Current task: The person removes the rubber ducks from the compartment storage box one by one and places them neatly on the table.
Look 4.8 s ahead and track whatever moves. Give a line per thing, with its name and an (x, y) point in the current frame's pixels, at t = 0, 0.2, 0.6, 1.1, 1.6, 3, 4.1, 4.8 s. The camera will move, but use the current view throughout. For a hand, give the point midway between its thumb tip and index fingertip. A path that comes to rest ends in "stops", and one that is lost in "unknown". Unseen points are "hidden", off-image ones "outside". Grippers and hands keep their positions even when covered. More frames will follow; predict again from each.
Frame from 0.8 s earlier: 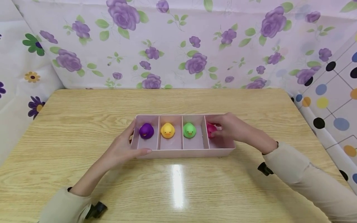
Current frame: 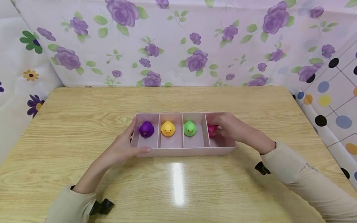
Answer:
pink rubber duck: (212, 130) (212, 130) (212, 129) (212, 128) (213, 127) (230, 113) (235, 115) (233, 119)
right hand: (208, 132) (207, 130) (207, 127) (208, 126) (209, 124) (228, 110) (233, 111) (231, 116)

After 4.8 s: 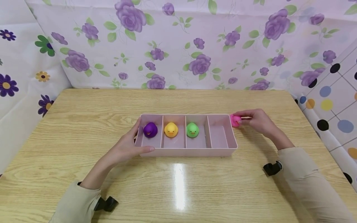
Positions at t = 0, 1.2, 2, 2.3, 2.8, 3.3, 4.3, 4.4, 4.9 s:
right hand: (233, 118) (235, 111) (217, 117) (210, 117) (199, 120) (191, 126) (187, 133) stops

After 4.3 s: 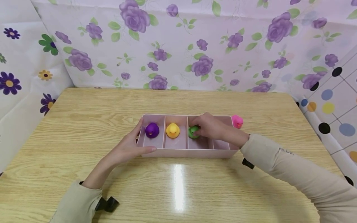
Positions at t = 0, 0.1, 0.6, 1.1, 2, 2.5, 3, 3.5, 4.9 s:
green rubber duck: (194, 132) (194, 132) (194, 132) (194, 132) (197, 129) (202, 123) (206, 122) (216, 116) (239, 112)
right hand: (189, 134) (189, 134) (189, 133) (188, 131) (192, 127) (200, 120) (204, 120) (214, 114) (236, 109)

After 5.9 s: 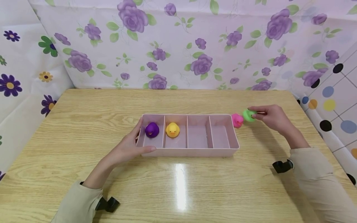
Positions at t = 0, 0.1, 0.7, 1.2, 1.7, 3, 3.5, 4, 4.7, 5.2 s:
right hand: (246, 112) (246, 113) (247, 118) (247, 115) (242, 107) (202, 114) (189, 117) (177, 121) (167, 128) (166, 131)

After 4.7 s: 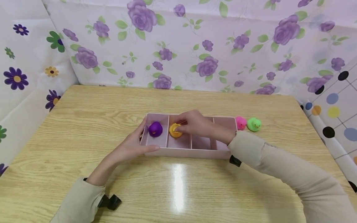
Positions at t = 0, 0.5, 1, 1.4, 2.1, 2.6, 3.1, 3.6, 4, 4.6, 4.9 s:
yellow rubber duck: (176, 131) (175, 130) (175, 132) (176, 130) (179, 126) (183, 123) (185, 126) (192, 124) (197, 124) (210, 125) (216, 125)
right hand: (172, 127) (170, 131) (171, 132) (171, 131) (173, 124) (179, 121) (181, 123) (188, 122) (193, 122) (207, 123) (213, 122)

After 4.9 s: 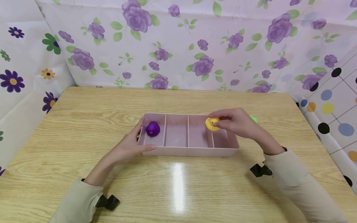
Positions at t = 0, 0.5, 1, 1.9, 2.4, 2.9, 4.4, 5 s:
yellow rubber duck: (213, 123) (223, 118) (232, 114) (247, 113) (258, 113) (264, 116) (264, 125) (264, 125)
right hand: (209, 121) (218, 115) (229, 111) (244, 111) (255, 110) (260, 113) (260, 115) (247, 110)

